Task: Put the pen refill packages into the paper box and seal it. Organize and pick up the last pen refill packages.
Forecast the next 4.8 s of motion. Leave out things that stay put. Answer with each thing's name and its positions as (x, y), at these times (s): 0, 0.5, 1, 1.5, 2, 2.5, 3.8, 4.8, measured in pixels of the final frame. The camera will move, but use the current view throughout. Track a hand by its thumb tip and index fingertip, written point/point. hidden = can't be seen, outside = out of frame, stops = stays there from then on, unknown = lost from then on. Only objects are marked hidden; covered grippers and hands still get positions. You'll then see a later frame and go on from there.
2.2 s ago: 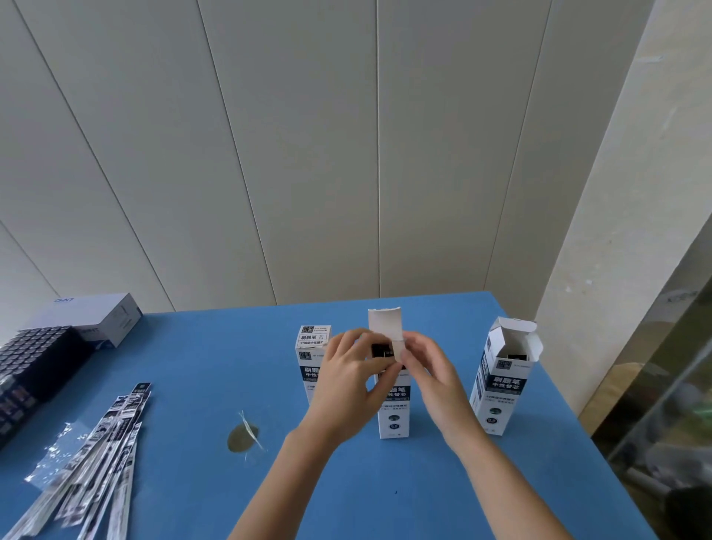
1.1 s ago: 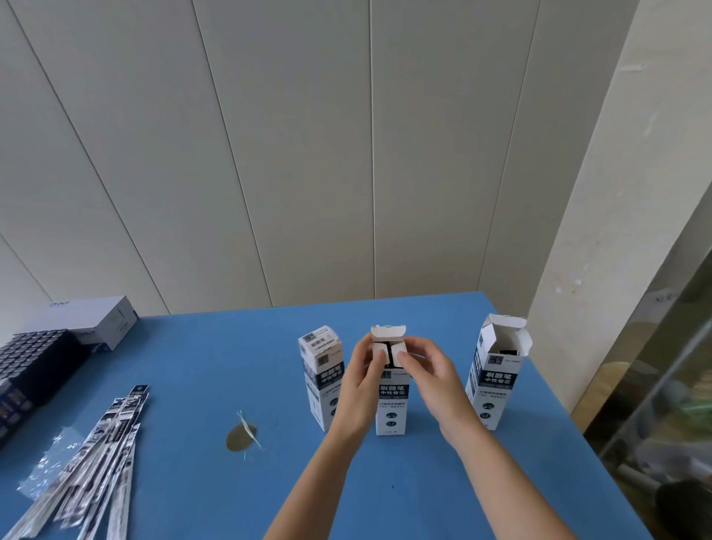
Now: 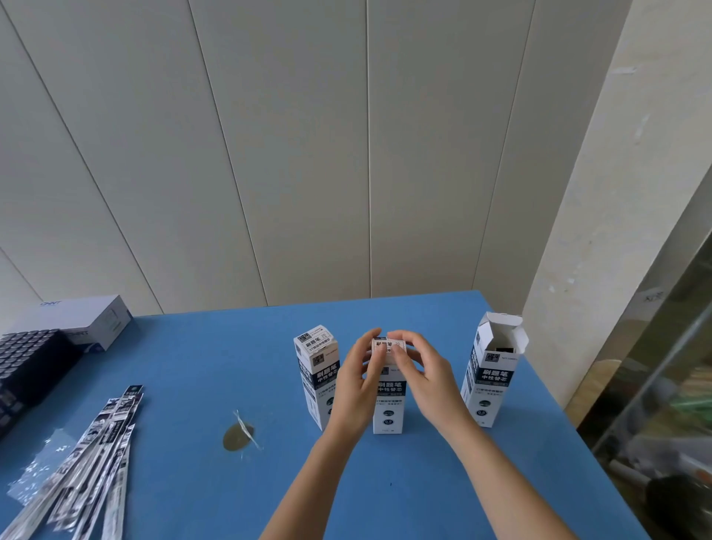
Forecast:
white and black paper refill box: (388, 386) (390, 384) (368, 374) (346, 369) stops
left hand: (381, 345)/(387, 328) (345, 369)/(338, 349) (327, 400)/(324, 371) (314, 397)/(320, 368) (245, 460)/(250, 448) outside (39, 474)/(36, 467) (40, 452)/(34, 454)
right hand: (392, 345)/(384, 337) (384, 376)/(393, 327) (372, 378)/(372, 342) (350, 381)/(350, 348) (366, 459)/(364, 438) outside (97, 444)/(140, 427) (112, 458)/(111, 455)

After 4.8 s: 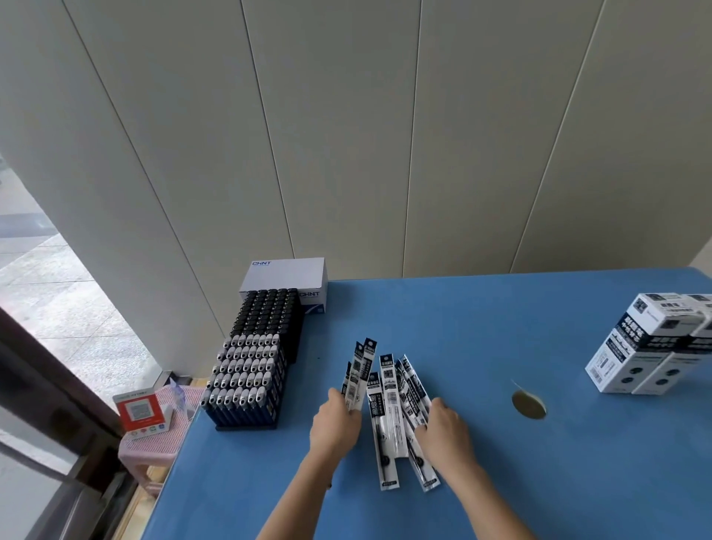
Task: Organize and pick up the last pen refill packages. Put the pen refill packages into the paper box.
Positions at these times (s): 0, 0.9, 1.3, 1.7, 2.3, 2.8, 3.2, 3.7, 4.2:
bunch of long pen refill packages: (354, 395) (383, 428) (533, 463) outside outside outside outside outside outside
thick bunch of pen refill packages: (419, 406) (482, 450) (687, 519) outside outside outside outside outside hidden
left hand: (349, 406)/(344, 407) (393, 420)/(409, 424) (544, 465)/(567, 473) outside outside outside outside outside outside
right hand: (426, 417)/(428, 414) (478, 427)/(455, 435) (680, 501)/(648, 496) outside outside outside outside outside outside

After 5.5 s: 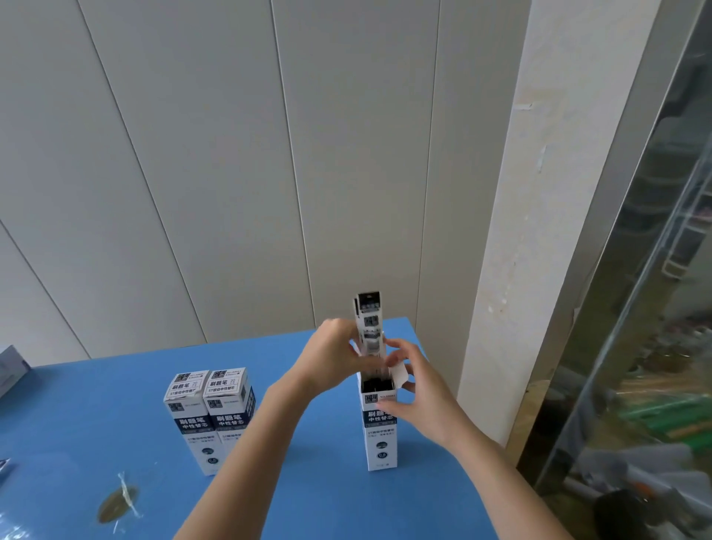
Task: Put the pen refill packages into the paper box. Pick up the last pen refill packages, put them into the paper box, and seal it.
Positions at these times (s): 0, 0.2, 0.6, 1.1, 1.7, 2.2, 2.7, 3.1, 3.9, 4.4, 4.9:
bunch of long pen refill packages: (370, 345) (376, 364) (386, 372) (386, 372) hidden hidden hidden hidden hidden hidden hidden
pair of long pen refill packages: outside outside outside outside outside outside outside outside outside (298, 465) (355, 368)
long thin pen refill package: outside outside outside outside outside outside outside outside outside (392, 511) (408, 335)
left hand: (386, 360)/(383, 347) (385, 369)/(382, 348) (335, 385)/(335, 373) (245, 537)/(250, 524) outside outside outside outside outside (297, 487)/(290, 497) (364, 363)/(352, 377)
right hand: (375, 398)/(382, 341) (378, 396)/(385, 341) (382, 426)/(393, 368) (370, 524)/(377, 502) outside outside outside outside outside (367, 518)/(367, 510) (389, 343)/(385, 342)

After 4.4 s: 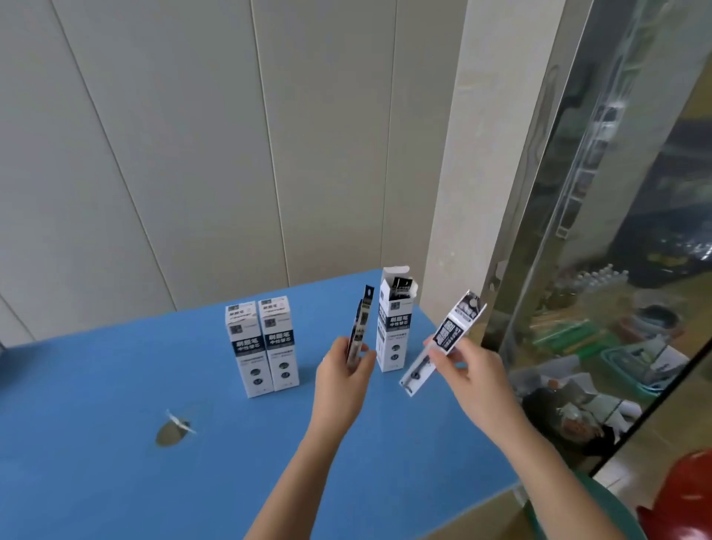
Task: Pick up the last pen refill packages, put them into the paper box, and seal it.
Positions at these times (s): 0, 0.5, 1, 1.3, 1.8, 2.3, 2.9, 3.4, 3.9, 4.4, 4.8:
pair of long pen refill packages: (356, 347) (371, 290) (367, 297) (364, 296) (363, 298) (361, 295) (357, 261) (366, 249) (364, 268) (378, 279) (382, 286)
long thin pen refill package: (442, 343) (421, 250) (397, 276) (392, 279) (389, 288) hidden hidden hidden hidden hidden hidden
left hand: (371, 347)/(367, 355) (386, 279)/(376, 292) (379, 291)/(378, 299) (377, 289)/(376, 300) (377, 291)/(374, 302) (374, 290)/(373, 301) (373, 245)/(377, 262) (396, 244)/(396, 239) (388, 266)/(393, 259) (394, 278)/(384, 274) (392, 268)/(390, 264)
right hand: (429, 346)/(424, 348) (411, 255)/(404, 258) (396, 273)/(399, 283) (392, 277)/(392, 266) (387, 274)/(383, 273) (383, 283)/(376, 284) (384, 301)/(376, 284) (391, 301)/(391, 292) (388, 303)/(384, 292) (388, 307)/(392, 294) (391, 306)/(393, 292)

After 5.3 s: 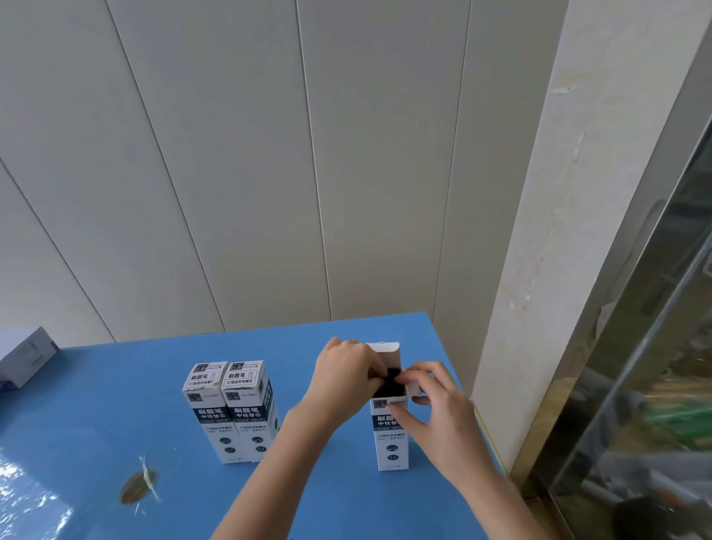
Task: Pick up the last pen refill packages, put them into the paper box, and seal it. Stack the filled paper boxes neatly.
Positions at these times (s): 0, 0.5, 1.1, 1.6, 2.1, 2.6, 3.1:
white and black paper refill box: (390, 421) (387, 420) (393, 419) (395, 419) (374, 421) (313, 416) (292, 407)
left hand: (383, 360)/(393, 358) (373, 372)/(386, 364) (379, 374)/(396, 361) (389, 377)/(408, 368) (350, 398)/(357, 376) (213, 453)/(187, 389) (227, 447)/(232, 411)
right hand: (389, 402)/(394, 384) (385, 397)/(392, 372) (390, 376)/(394, 362) (402, 365)/(396, 359) (382, 431)/(382, 395) (320, 428)/(316, 395) (293, 423)/(294, 389)

